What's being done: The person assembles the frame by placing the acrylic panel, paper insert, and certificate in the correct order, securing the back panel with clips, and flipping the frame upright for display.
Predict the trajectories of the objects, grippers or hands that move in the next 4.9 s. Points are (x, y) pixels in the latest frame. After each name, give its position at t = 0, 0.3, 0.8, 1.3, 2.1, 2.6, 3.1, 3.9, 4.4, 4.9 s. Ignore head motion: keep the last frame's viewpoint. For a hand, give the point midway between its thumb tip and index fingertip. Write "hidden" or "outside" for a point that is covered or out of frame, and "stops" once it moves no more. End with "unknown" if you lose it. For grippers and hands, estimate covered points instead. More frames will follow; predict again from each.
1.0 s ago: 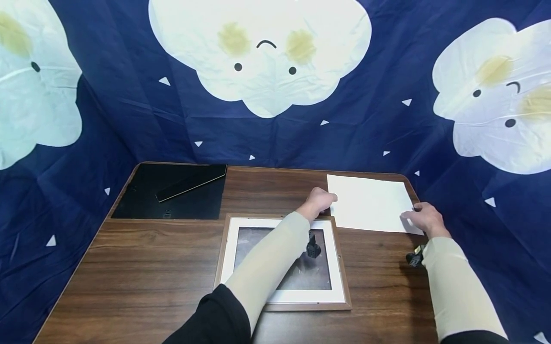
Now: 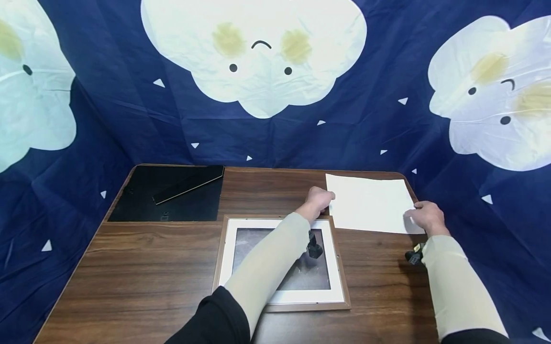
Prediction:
white certificate sheet: (371, 204) (370, 202) (370, 204) (373, 206) (371, 207) (369, 208) (362, 209) (347, 207) (334, 211) (317, 215)
left hand: (326, 200) (326, 194) (325, 196) (327, 198) (326, 198) (322, 198) (313, 199) (294, 202) (279, 208) (257, 211)
right hand: (409, 210) (408, 206) (409, 202) (412, 203) (407, 204) (405, 207) (401, 210) (387, 209) (374, 212) (362, 219)

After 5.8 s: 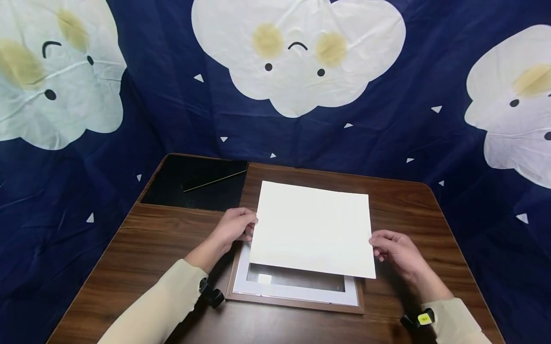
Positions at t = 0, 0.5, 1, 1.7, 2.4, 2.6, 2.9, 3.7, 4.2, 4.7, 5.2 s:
white certificate sheet: (313, 228) (307, 230) (306, 228) (301, 234) (295, 246) (294, 250) (295, 253) (302, 244) (299, 248) (296, 253) (298, 253)
left hand: (248, 222) (242, 222) (241, 219) (241, 216) (242, 214) (243, 212) (244, 211) (226, 228) (234, 222) (242, 210) (246, 206)
right hand: (363, 241) (357, 245) (355, 238) (347, 249) (347, 245) (346, 246) (347, 251) (354, 257) (349, 270) (342, 285) (342, 285)

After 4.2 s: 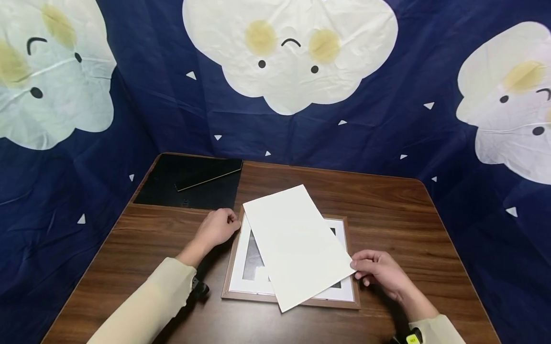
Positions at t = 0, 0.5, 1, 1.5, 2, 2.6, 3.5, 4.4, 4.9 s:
white certificate sheet: (295, 246) (292, 250) (293, 250) (293, 252) (293, 252) (293, 251) (293, 250) (293, 244) (287, 236)
left hand: (229, 221) (238, 209) (241, 205) (241, 202) (242, 219) (240, 240) (242, 234) (249, 221) (251, 202)
right hand: (345, 266) (337, 282) (338, 281) (337, 256) (329, 223) (313, 201) (308, 198) (311, 196) (321, 193)

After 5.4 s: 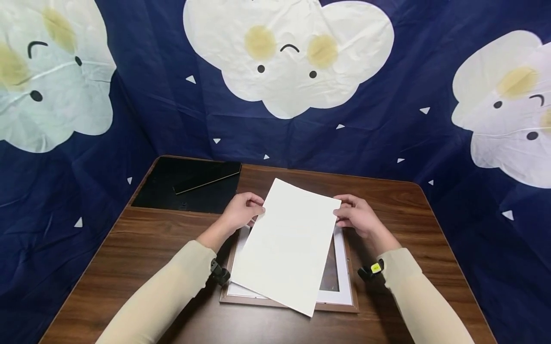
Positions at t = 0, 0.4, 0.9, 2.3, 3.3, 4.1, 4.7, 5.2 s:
white certificate sheet: (289, 245) (297, 246) (300, 250) (305, 248) (303, 249) (303, 250) (304, 249) (309, 244)
left hand: (256, 207) (254, 224) (246, 240) (249, 242) (248, 238) (241, 237) (236, 249) (244, 248)
right hand: (328, 205) (337, 211) (341, 219) (355, 230) (351, 237) (357, 257) (351, 243) (357, 247)

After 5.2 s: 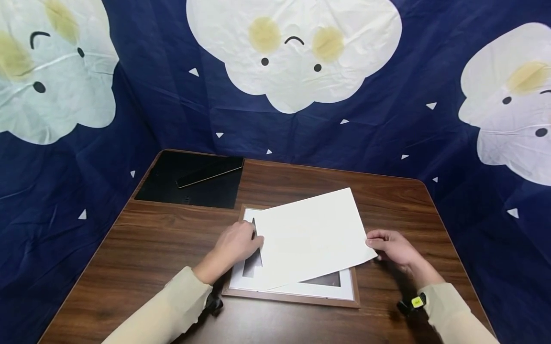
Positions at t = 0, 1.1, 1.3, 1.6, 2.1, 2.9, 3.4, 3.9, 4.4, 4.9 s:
white certificate sheet: (311, 239) (303, 240) (301, 240) (300, 239) (299, 242) (305, 247) (302, 250) (298, 250) (294, 252) (294, 252)
left hand: (246, 242) (245, 227) (242, 226) (240, 223) (239, 222) (238, 240) (243, 232) (238, 228) (233, 232) (233, 236)
right hand: (359, 242) (352, 254) (350, 255) (348, 255) (347, 260) (358, 260) (350, 265) (348, 267) (342, 269) (342, 270)

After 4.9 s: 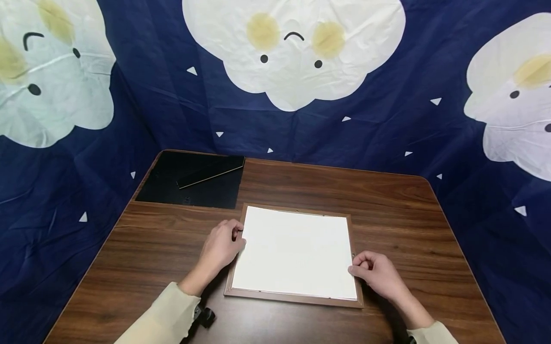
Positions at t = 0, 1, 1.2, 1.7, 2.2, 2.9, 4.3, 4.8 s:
white certificate sheet: (296, 252) (296, 246) (296, 242) (297, 233) (300, 224) stops
wooden picture frame: (295, 254) (296, 248) (296, 244) (297, 235) (300, 226) stops
left hand: (234, 236) (234, 228) (235, 227) (236, 216) (241, 208) (236, 202) (171, 182) (151, 186)
right hand: (346, 270) (346, 254) (345, 251) (344, 241) (346, 232) (330, 213) (239, 178) (220, 181)

